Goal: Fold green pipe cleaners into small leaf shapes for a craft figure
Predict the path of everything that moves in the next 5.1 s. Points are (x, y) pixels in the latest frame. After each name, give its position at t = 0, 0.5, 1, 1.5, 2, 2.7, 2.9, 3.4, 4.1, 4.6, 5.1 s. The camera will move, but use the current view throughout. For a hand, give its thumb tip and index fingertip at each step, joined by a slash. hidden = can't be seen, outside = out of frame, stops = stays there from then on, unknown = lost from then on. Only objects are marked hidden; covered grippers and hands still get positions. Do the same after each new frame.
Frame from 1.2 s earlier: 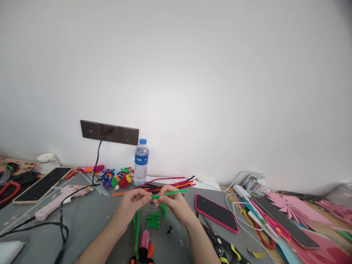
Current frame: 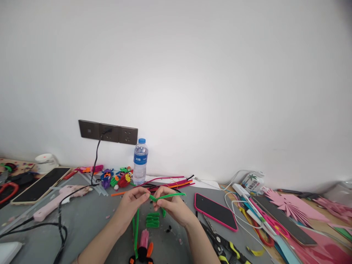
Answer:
green pipe cleaner: (167, 196) (166, 194) (164, 194) (173, 184) (164, 192) (162, 197) (159, 193) (159, 192) (160, 192) (154, 194) (148, 196)
folded green pipe cleaner leaf: (153, 199) (153, 199) (154, 203) (153, 207) stops
left hand: (151, 193)/(150, 195) (150, 192)/(150, 195) (153, 195)/(153, 200) (152, 204)/(153, 205) (152, 193)/(152, 195) (152, 193)/(146, 201) (153, 196)/(149, 203) (157, 203)/(152, 210) (150, 195)/(146, 202) (145, 188)/(144, 188) (146, 190)/(143, 189)
right hand: (156, 202)/(157, 200) (159, 197)/(158, 199) (160, 202)/(158, 205) (169, 185)/(167, 185) (156, 193)/(158, 193) (153, 198)/(154, 198) (157, 192)/(158, 193) (158, 193)/(160, 192) (157, 192)/(163, 192) (154, 193)/(152, 198) (152, 196)/(146, 199)

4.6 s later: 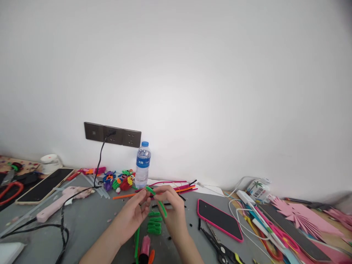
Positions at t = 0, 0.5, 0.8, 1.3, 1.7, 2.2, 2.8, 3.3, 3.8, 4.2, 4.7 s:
green pipe cleaner: (157, 199) (150, 200) (150, 198) (155, 202) (157, 209) (158, 201) (157, 200) (156, 199) (153, 199) (153, 198) (152, 196)
left hand: (148, 191)/(146, 191) (148, 194)/(145, 193) (148, 192)/(146, 193) (155, 199)/(148, 206) (160, 217)/(153, 221) (154, 198)/(156, 207) (153, 204)/(156, 212) (152, 203)/(153, 215) (156, 202)/(156, 205) (156, 199)/(156, 202) (153, 198)/(155, 196)
right hand: (157, 197)/(154, 203) (155, 200)/(148, 204) (153, 201)/(149, 203) (158, 200)/(156, 200) (156, 208)/(156, 207) (161, 197)/(163, 196) (160, 196)/(161, 195) (160, 194)/(161, 194) (157, 195)/(159, 196) (156, 197)/(156, 196) (159, 197)/(158, 196)

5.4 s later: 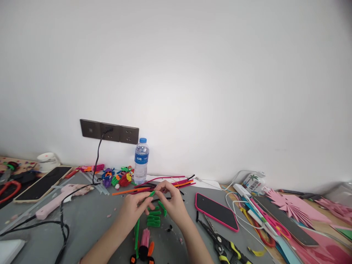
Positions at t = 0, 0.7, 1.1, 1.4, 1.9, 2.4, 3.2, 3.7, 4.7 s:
green pipe cleaner: (152, 194) (153, 194) (154, 195) (157, 203) (163, 222) (161, 205) (151, 192) (151, 194) (152, 196)
left hand: (153, 196)/(155, 201) (152, 196)/(155, 204) (153, 197)/(155, 208) (156, 203)/(161, 214) (164, 223)/(168, 238) (160, 207)/(162, 223) (152, 195)/(155, 197) (151, 196)/(154, 199) (151, 197)/(154, 203)
right hand: (158, 191)/(157, 193) (159, 192)/(158, 194) (158, 192)/(158, 195) (161, 198)/(161, 202) (167, 221)/(166, 221) (165, 206)/(162, 203) (152, 191)/(153, 191) (153, 193)/(153, 194) (154, 194)/(153, 196)

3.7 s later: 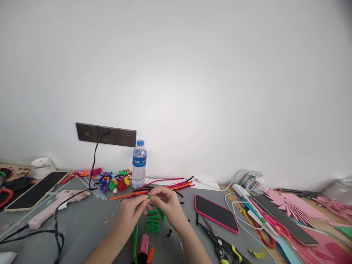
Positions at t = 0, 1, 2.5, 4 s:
green pipe cleaner: (149, 197) (151, 200) (155, 202) (152, 200)
folded green pipe cleaner leaf: (153, 213) (153, 213) (153, 207) (150, 198)
left hand: (149, 199)/(153, 202) (150, 201)/(153, 207) (146, 208)/(149, 210) (147, 194)/(147, 189)
right hand: (151, 197)/(151, 197) (152, 198)/(152, 200) (161, 203)/(159, 206) (154, 205)/(154, 208)

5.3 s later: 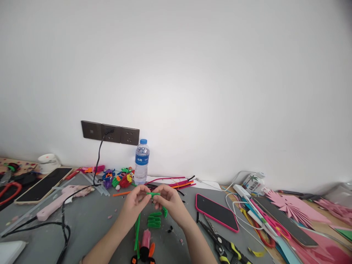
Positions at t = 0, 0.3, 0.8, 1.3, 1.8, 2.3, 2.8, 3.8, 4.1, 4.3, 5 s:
green pipe cleaner: (155, 195) (156, 190) (173, 180) (155, 209) stops
folded green pipe cleaner leaf: (154, 194) (155, 188) (171, 178) (154, 208) (156, 205) (156, 205) (156, 205) (156, 205) (156, 202) (155, 194) (154, 193)
green pipe cleaner: (137, 231) (137, 231) (137, 231) (137, 231) (124, 231) (141, 211) (174, 188) (177, 184) (173, 186) (169, 189) (170, 189)
left hand: (152, 193)/(149, 195) (153, 192)/(148, 203) (111, 169)/(108, 185) (135, 186)/(131, 195) (135, 206)/(135, 210) (151, 199)/(148, 197) (144, 189)/(144, 194) (147, 210)/(151, 213) (148, 199)/(150, 203) (149, 195)/(150, 198) (149, 193)/(150, 188)
right hand: (155, 194)/(154, 194) (159, 188)/(160, 189) (175, 180)/(172, 180) (158, 208)/(155, 209) (158, 194)/(157, 198) (151, 191)/(152, 203) (181, 177)/(183, 187) (176, 179)/(174, 180) (170, 181)/(169, 186) (163, 186)/(164, 189) (161, 187)/(164, 189)

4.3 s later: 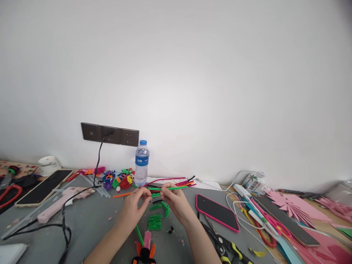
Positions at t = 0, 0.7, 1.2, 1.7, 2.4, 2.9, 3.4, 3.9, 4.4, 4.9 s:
left hand: (149, 196)/(150, 199) (149, 194)/(150, 189) (148, 193)/(150, 194) (148, 194)/(150, 196) (151, 196)/(150, 197) (149, 196)/(150, 192) (150, 197)/(154, 192) (149, 197)/(153, 198) stops
right hand: (163, 187)/(164, 190) (161, 188)/(164, 190) (161, 188)/(162, 192) (161, 194)/(161, 198) (161, 192)/(163, 197) (161, 191)/(162, 194) (158, 193)/(161, 197) (157, 193)/(161, 196) (160, 195)/(160, 197) (160, 194)/(161, 196)

